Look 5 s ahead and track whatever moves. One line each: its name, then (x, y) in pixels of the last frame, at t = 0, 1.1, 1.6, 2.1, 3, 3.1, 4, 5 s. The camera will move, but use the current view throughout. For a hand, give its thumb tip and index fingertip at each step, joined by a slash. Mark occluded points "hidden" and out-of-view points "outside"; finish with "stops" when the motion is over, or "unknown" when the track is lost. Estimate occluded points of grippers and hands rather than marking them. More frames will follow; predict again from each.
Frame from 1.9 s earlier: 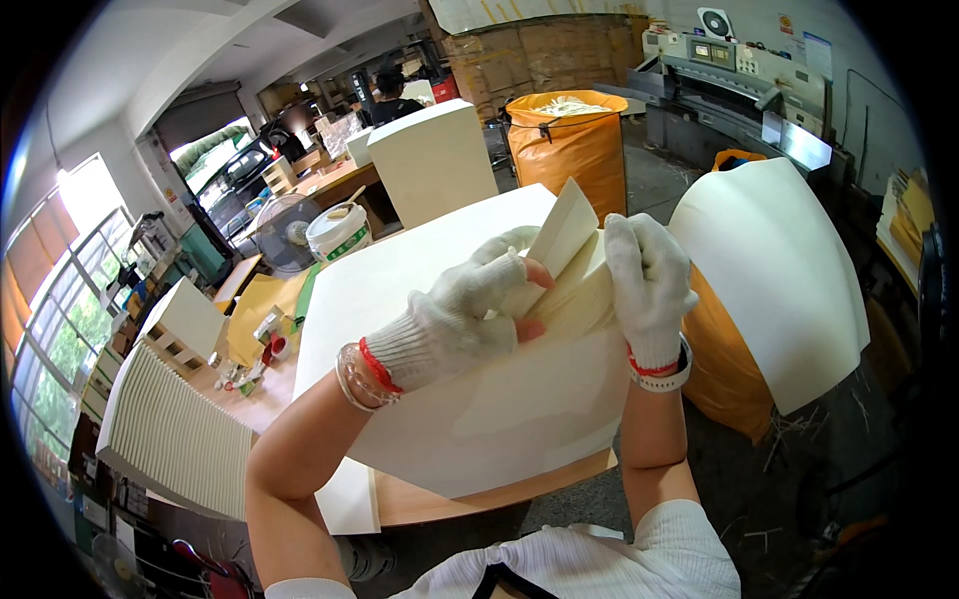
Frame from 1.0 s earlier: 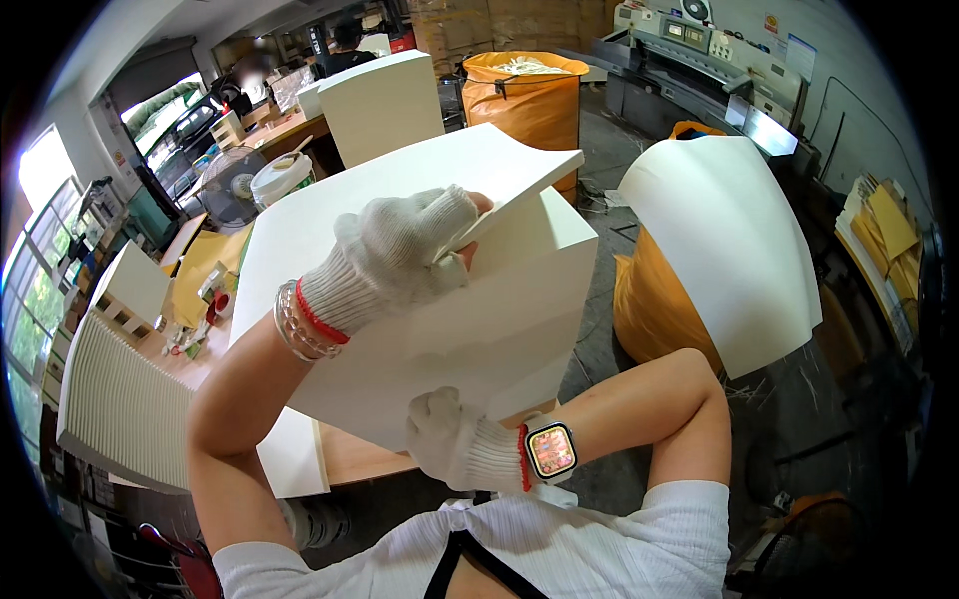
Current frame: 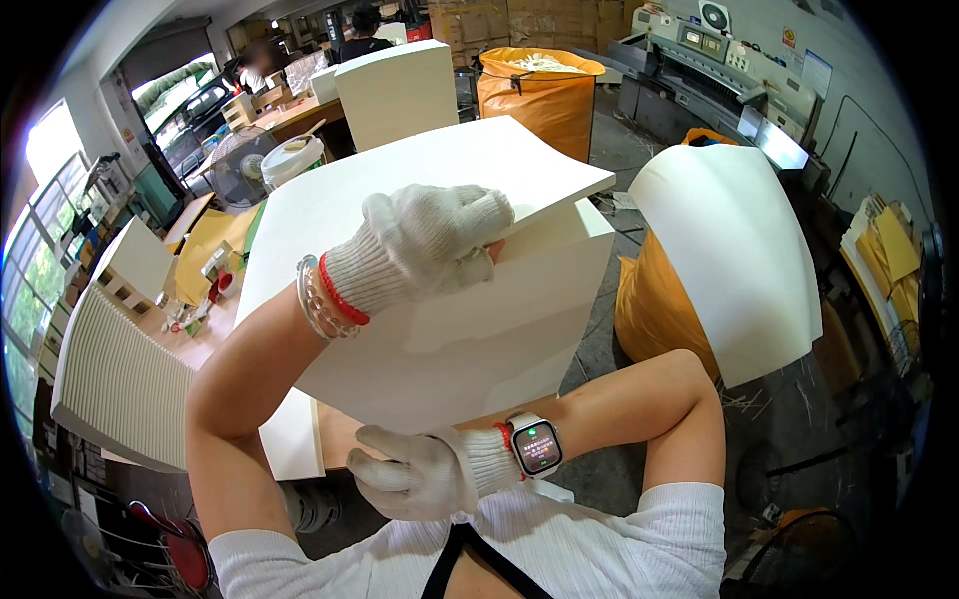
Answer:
batch of white paper sheets: (405, 177) (408, 179) (372, 190) (302, 112) (169, 305) (223, 333) (283, 414) (289, 435)
left hand: (480, 247)/(495, 227) (477, 250)/(493, 230) (475, 185)/(490, 156) (283, 95)/(290, 70) (195, 376)/(167, 367) (241, 361)/(209, 350) (268, 479)/(258, 468) (219, 442)/(205, 429)
right hand: (411, 480)/(380, 467) (407, 477)/(377, 466) (507, 246)/(505, 226) (509, 233)/(512, 198) (260, 426)/(248, 379) (298, 431)/(300, 393) (341, 475)/(334, 452) (343, 448)/(341, 437)

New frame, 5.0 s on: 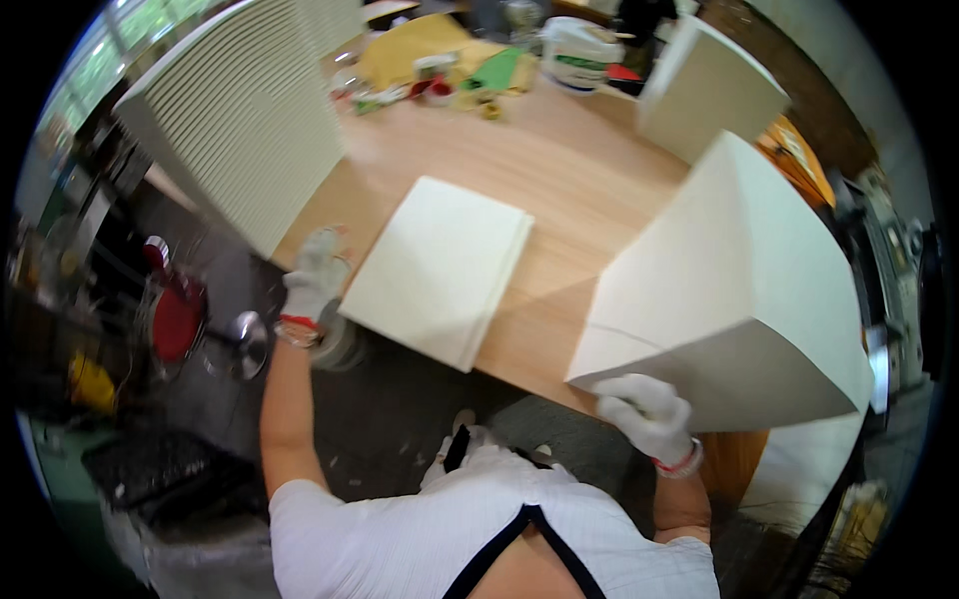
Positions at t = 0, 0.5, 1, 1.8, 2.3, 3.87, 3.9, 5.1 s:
batch of white paper sheets: (794, 262) (794, 262) (802, 262) (808, 253) (813, 253) (806, 247) stops
left hand: (346, 256)/(339, 231) (820, 326)/(848, 326) (825, 352)/(829, 345) (829, 355)/(844, 345) (829, 362)/(853, 354) (825, 359)/(842, 360) (821, 354)/(837, 357) (818, 370)/(843, 362)
right hand: (607, 403)/(605, 386) (849, 387)/(843, 388) (878, 346)/(868, 369) (877, 359)/(872, 361) (872, 364)/(884, 359) (876, 358)/(870, 363) (876, 357)/(870, 362) (874, 355)/(864, 367)

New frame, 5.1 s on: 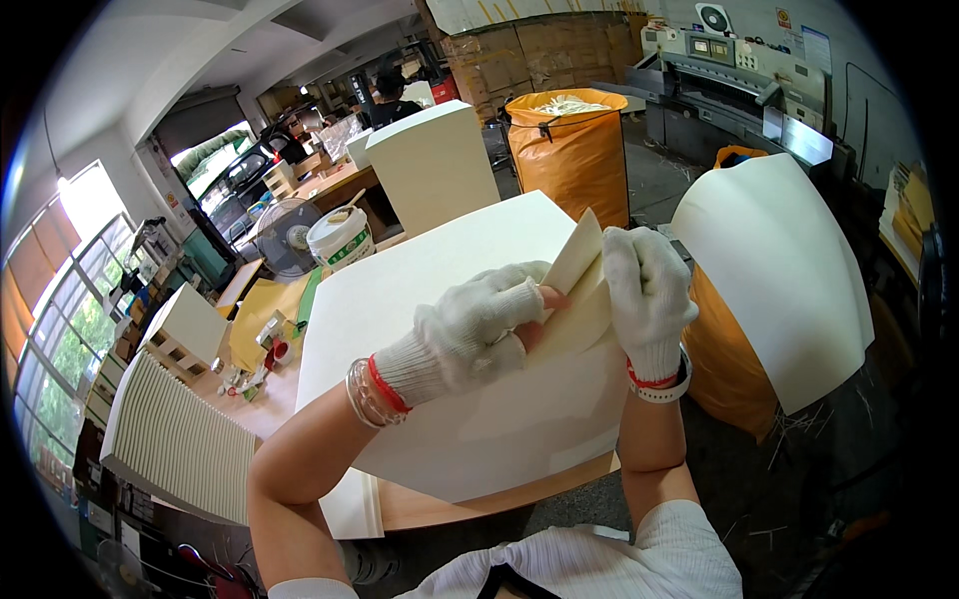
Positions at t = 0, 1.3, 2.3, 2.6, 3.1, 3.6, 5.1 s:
batch of white paper sheets: (435, 277) (425, 290) (127, 393) (250, 398) (342, 475) (336, 475) (353, 507)
left hand: (530, 356)/(554, 313) (521, 341)/(539, 283) (139, 366)/(127, 358) (298, 426)/(261, 413) (321, 527)/(313, 518) (326, 537)/(321, 531) (260, 409)/(251, 395)
right hand: (608, 238)/(618, 261) (557, 348)/(550, 323) (295, 482)/(268, 446) (401, 452)/(372, 456) (389, 501)/(395, 484) (404, 534)/(393, 504) (663, 282)/(667, 246)

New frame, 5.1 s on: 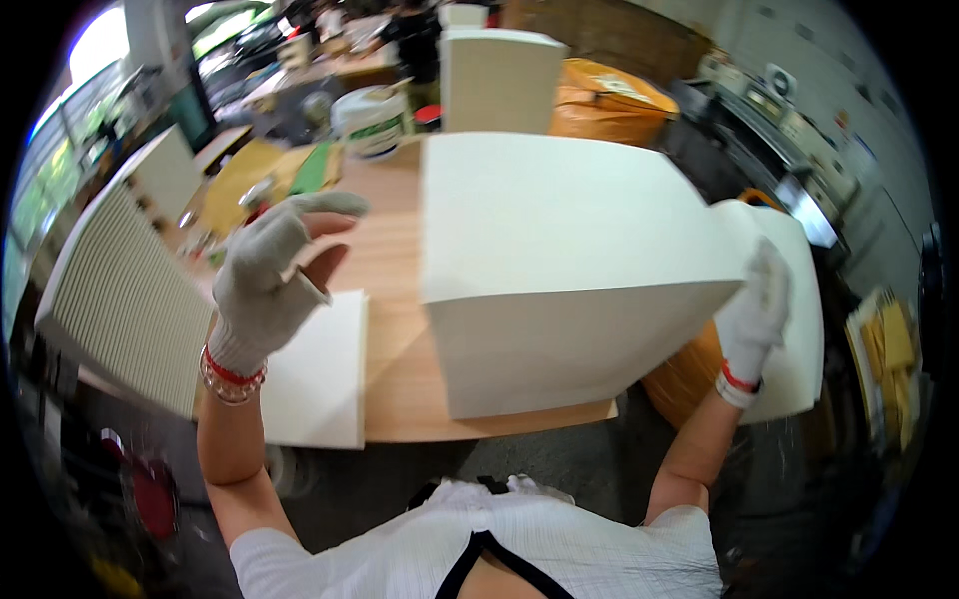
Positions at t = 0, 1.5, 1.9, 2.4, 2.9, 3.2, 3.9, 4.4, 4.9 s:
batch of white paper sheets: (569, 217) (595, 177) (596, 175) (591, 177) stops
left hand: (340, 251)/(347, 224) (668, 266)/(692, 232) (670, 270)/(686, 246) (660, 270)/(698, 243) (671, 265)/(691, 248) (660, 266)/(683, 256) (656, 269)/(690, 252) (655, 270)/(693, 251) (659, 262)/(694, 249)
right hand: (757, 265)/(764, 242) (739, 221)/(734, 221) (736, 225)/(744, 215) (735, 225)/(744, 216) (732, 221)/(735, 222) (737, 221)/(744, 216) (739, 222)/(744, 217) (732, 227)/(742, 217) (732, 223)/(734, 221)

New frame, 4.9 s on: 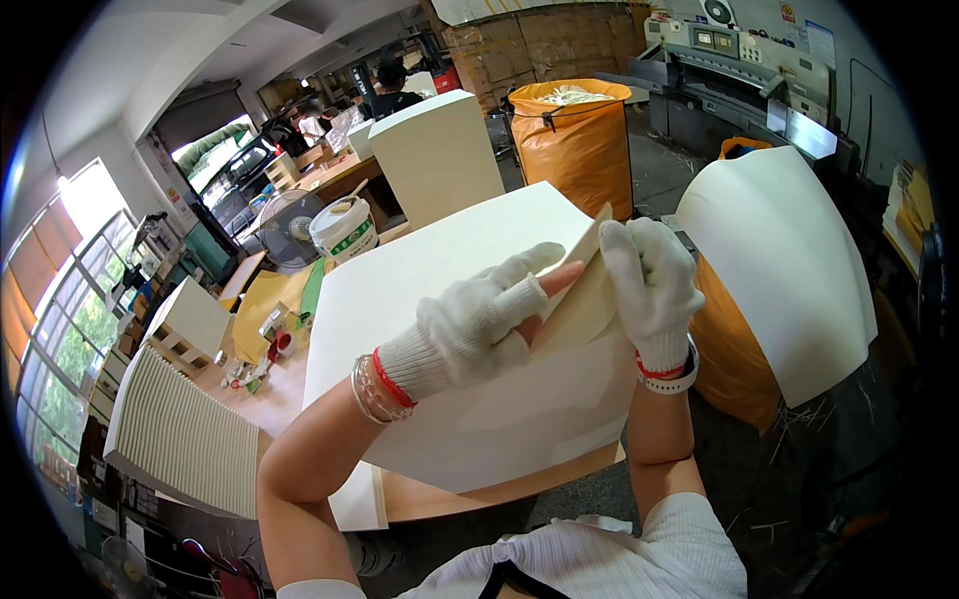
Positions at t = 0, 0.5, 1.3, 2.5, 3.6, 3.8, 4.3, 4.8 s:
batch of white paper sheets: (442, 267) (444, 266) (438, 275) (180, 315) (334, 461) (336, 466) stops
left hand: (526, 328)/(559, 298) (534, 339)/(557, 302) (528, 319)/(552, 259) (139, 279)/(126, 260) (316, 506)/(309, 496) (325, 524)/(320, 513) (321, 529)/(319, 521) (323, 524)/(326, 523)
right hand: (611, 238)/(614, 233) (618, 239)/(617, 235) (568, 312)/(572, 295) (359, 425)/(342, 401) (387, 489)/(395, 466) (389, 514)/(387, 487) (397, 527)/(393, 506) (396, 527)/(391, 508)

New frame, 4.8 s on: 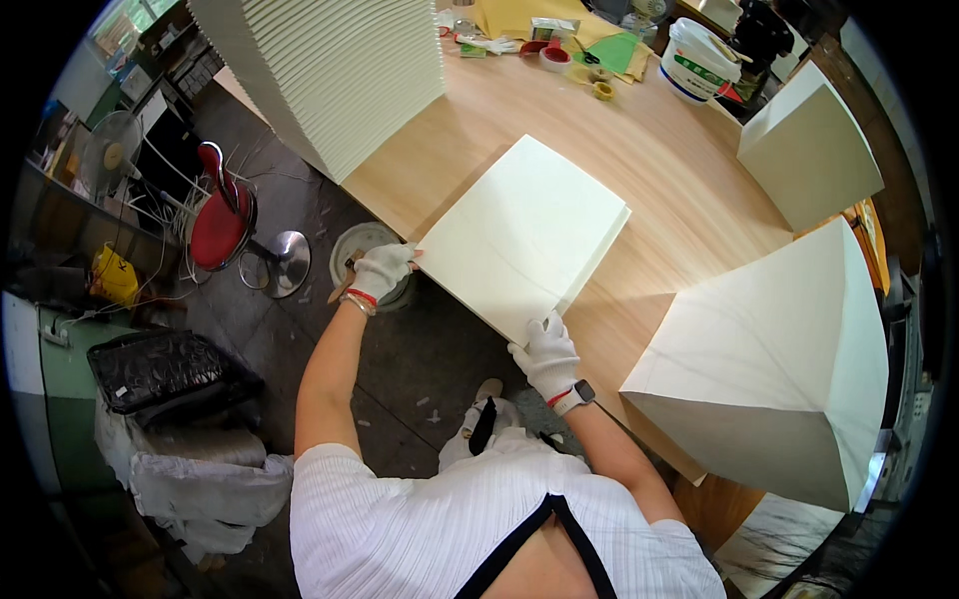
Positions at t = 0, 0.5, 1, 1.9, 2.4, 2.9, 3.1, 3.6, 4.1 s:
batch of white paper sheets: (521, 237) (791, 509) stops
left hand: (418, 256)/(418, 253) (609, 198)/(633, 161) (841, 463)/(852, 458) (832, 474)/(855, 454) (838, 468)/(853, 467) (843, 464)/(857, 463) (840, 467)/(853, 465) (836, 463)/(855, 466) (833, 462)/(852, 466)
right hand: (513, 349)/(532, 329) (831, 525)/(846, 517) (848, 483)/(851, 488) (881, 476)/(872, 477) (878, 475)/(875, 475) (879, 474)/(870, 477) (878, 472)/(869, 477) (877, 474)/(876, 474) (874, 472)/(881, 471)

